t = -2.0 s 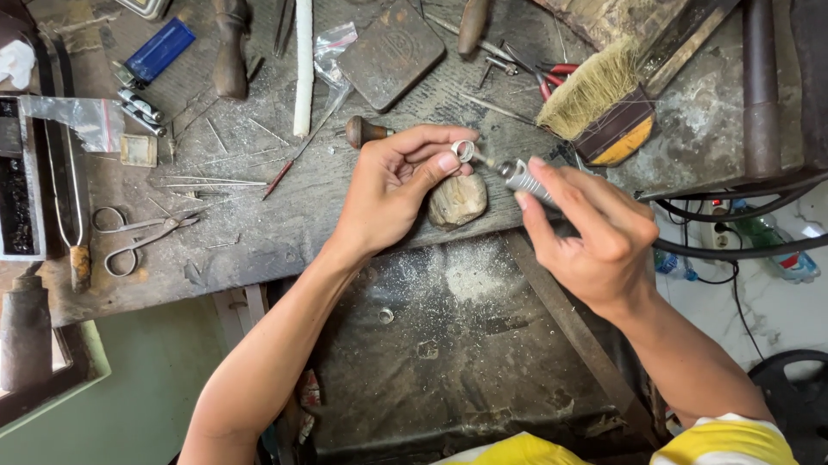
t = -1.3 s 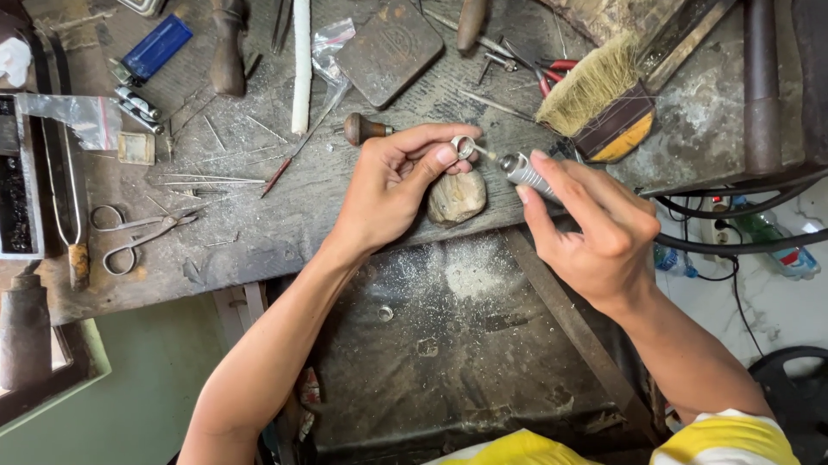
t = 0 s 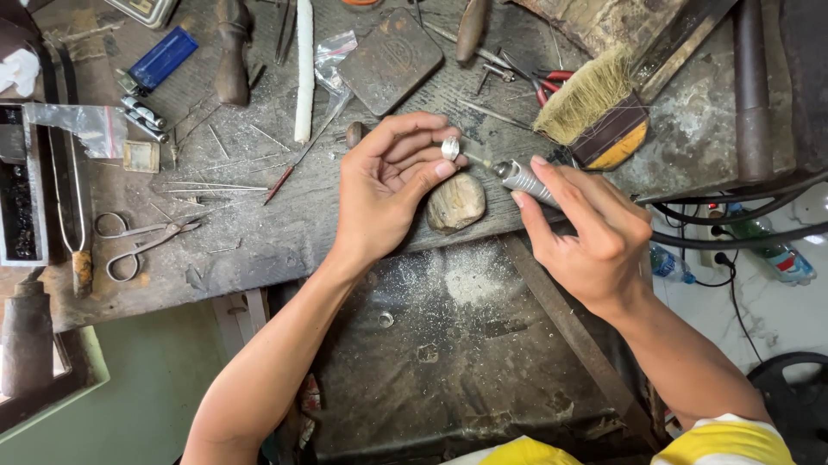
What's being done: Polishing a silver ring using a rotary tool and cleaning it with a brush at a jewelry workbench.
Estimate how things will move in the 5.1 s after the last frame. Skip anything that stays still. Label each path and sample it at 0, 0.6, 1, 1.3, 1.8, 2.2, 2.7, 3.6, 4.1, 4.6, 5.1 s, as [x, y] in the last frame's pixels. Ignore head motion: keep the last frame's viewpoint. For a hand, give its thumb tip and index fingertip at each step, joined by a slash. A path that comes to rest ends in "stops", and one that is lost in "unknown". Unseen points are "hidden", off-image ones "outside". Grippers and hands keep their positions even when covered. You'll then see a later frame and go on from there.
rotary tool with ribbed silver handpiece: [527, 181] [525, 172] [524, 163] [522, 164] [518, 162] [518, 165] [516, 174] stops
left hand: [453, 167]/[444, 125] [455, 171]/[434, 156] [457, 167]/[453, 153] [457, 166]/[454, 125] [460, 166]/[460, 134] [461, 165]/[460, 133] [462, 164]/[459, 128] [461, 165]/[458, 130] [464, 167]/[461, 135] [469, 166]/[465, 139] [469, 165]/[465, 140]
right hand: [524, 182]/[536, 162] [525, 176]/[534, 152] [521, 170]/[529, 142] [519, 172]/[527, 144] [514, 168]/[519, 143] [516, 170]/[521, 147] [512, 176]/[514, 150] stops

